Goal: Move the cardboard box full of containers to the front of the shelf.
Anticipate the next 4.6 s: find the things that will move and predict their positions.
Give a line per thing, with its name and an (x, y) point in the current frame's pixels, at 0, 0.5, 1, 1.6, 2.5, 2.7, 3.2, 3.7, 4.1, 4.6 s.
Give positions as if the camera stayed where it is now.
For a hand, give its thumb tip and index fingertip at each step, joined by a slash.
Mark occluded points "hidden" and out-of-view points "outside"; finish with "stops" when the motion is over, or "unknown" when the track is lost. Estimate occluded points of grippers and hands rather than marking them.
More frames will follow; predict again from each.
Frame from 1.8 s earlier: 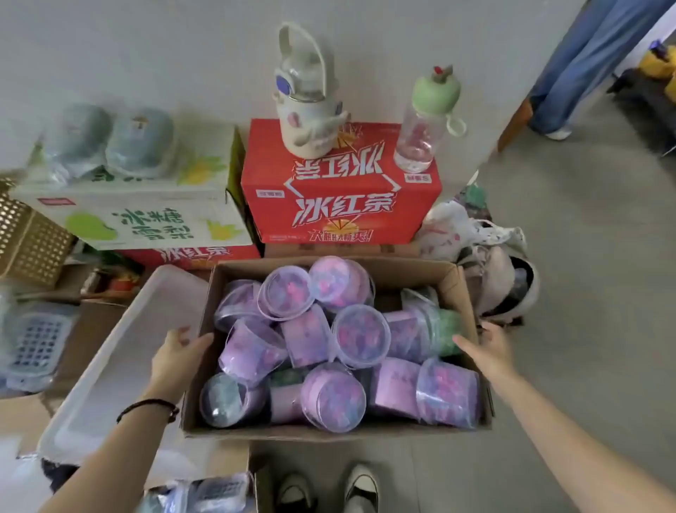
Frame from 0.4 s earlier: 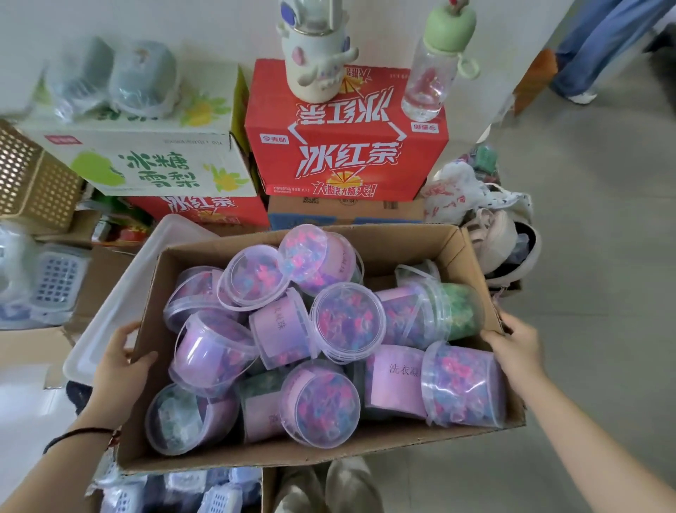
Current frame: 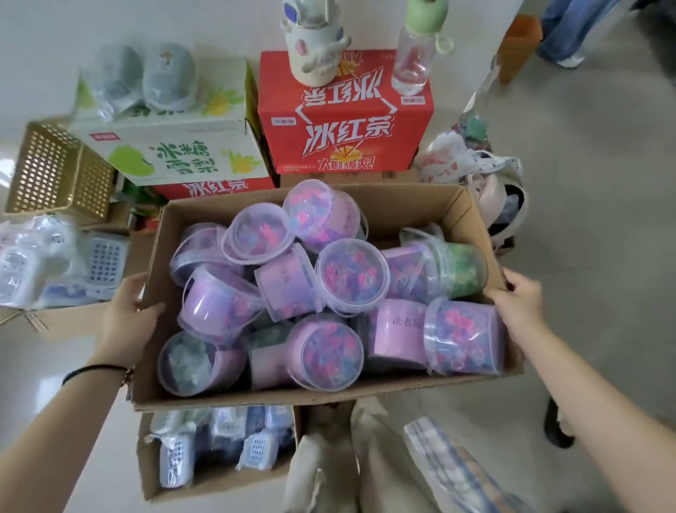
open cardboard box of containers: (325, 294) (386, 334) outside outside hidden hidden hidden hidden hidden hidden
left hand: (159, 311)/(148, 281) (221, 263)/(219, 229) (481, 317)/(500, 283) outside outside unknown
right hand: (484, 293)/(478, 273) (564, 401)/(573, 375) outside outside unknown

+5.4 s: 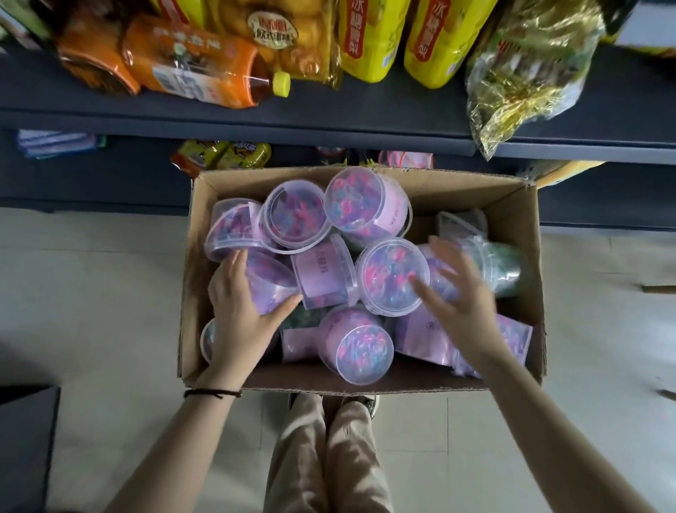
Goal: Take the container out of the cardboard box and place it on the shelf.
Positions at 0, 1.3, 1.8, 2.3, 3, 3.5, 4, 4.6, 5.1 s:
clear tub of pink and purple pods: (266, 281) (321, 277) (298, 231) outside hidden hidden outside outside outside
clear tub of pink and purple pods: (393, 276) (392, 272) (422, 232) outside hidden hidden hidden hidden hidden
left hand: (297, 291)/(249, 252) (352, 304)/(297, 259) (343, 268)/(238, 206) unknown
right hand: (408, 278)/(429, 242) (366, 304)/(436, 251) (402, 271)/(494, 209) unknown

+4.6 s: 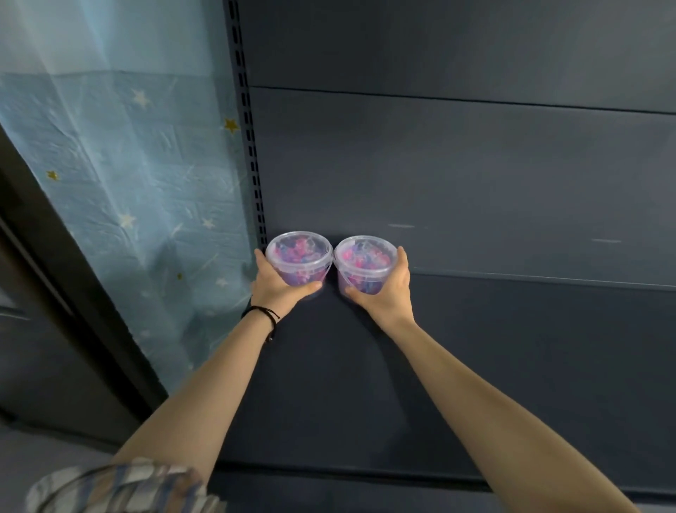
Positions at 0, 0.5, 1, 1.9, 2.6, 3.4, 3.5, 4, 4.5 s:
clear tub of pink and purple pods: (299, 261) (339, 269) stops
left hand: (321, 283)/(258, 251) (474, 376)/(431, 348) outside outside outside outside outside outside outside
right hand: (342, 287)/(398, 245) (598, 399)/(622, 354) outside outside outside outside outside outside outside

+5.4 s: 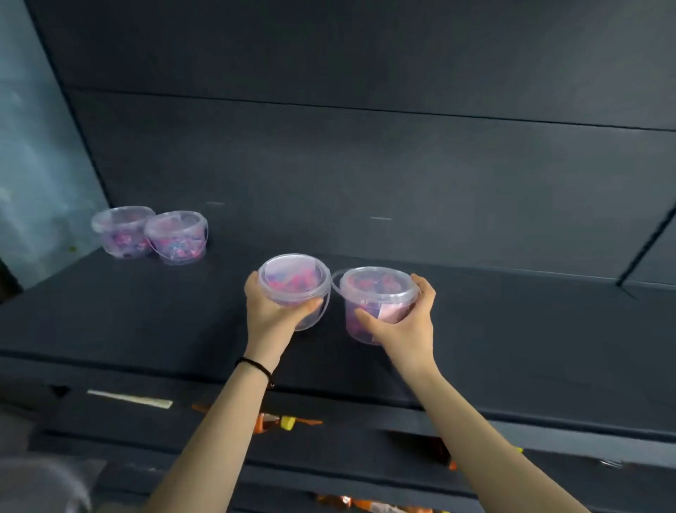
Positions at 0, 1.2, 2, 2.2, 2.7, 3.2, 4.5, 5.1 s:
clear tub of pink and purple pods: (295, 288) (238, 245) (228, 245) stops
clear tub of pink and purple pods: (377, 301) (293, 249) (283, 249) stops
left hand: (324, 300)/(279, 267) (235, 249)/(201, 240) outside outside outside outside outside outside
right hand: (356, 313)/(408, 272) (269, 262)/(321, 235) outside/(590, 500) outside outside outside outside outside

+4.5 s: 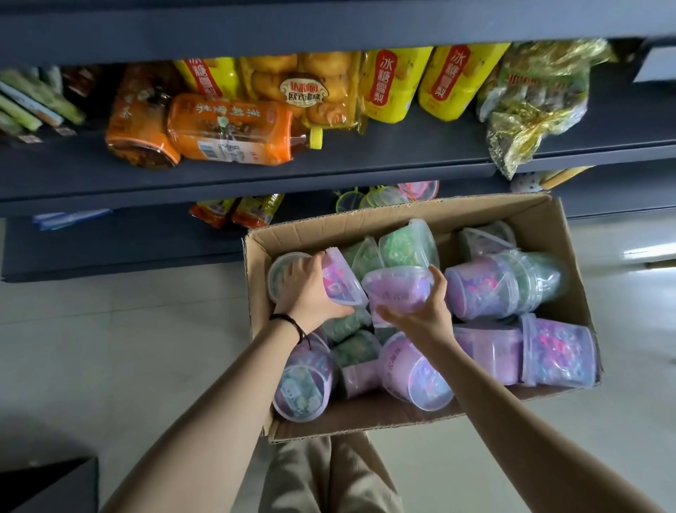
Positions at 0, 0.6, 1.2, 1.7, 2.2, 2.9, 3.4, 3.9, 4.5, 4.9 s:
clear tub of pink and purple pods: (338, 279) (191, 77) hidden hidden hidden hidden hidden hidden hidden hidden
clear tub of pink and purple pods: (398, 293) (532, 36) hidden hidden hidden hidden hidden hidden hidden hidden
clear tub of pink and purple pods: (304, 387) (304, 387) (304, 387) (304, 387) (304, 387) (304, 387) (304, 387) (308, 361) (307, 364) (335, 350)
clear tub of pink and purple pods: (416, 373) (416, 373) (416, 373) (416, 373) (416, 373) (416, 373) (416, 373) (418, 374) (408, 344) (409, 331)
left hand: (359, 312)/(325, 259) (294, 141)/(136, 36) unknown
right hand: (378, 305)/(427, 264) (442, 121)/outside unknown

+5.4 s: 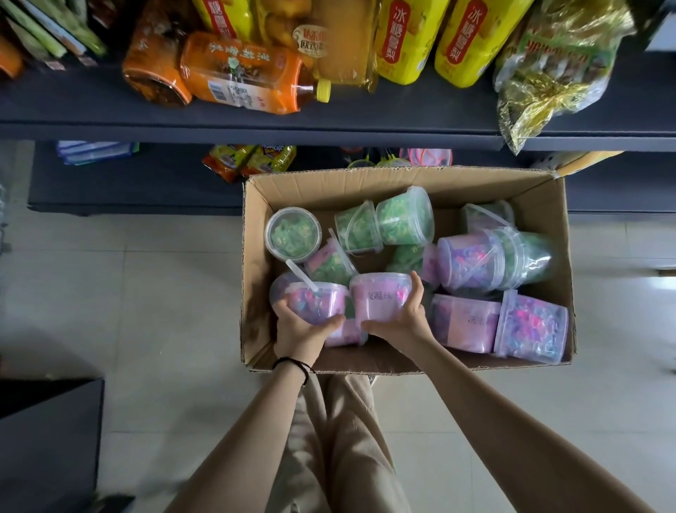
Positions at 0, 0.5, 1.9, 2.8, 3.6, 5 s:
clear tub of pink and purple pods: (316, 305) (238, 238) hidden hidden hidden hidden
clear tub of pink and purple pods: (381, 299) (379, 243) hidden hidden hidden hidden
left hand: (348, 317)/(298, 303) (303, 246)/(243, 228) unknown
right hand: (364, 323)/(409, 270) (335, 280)/(421, 203) unknown

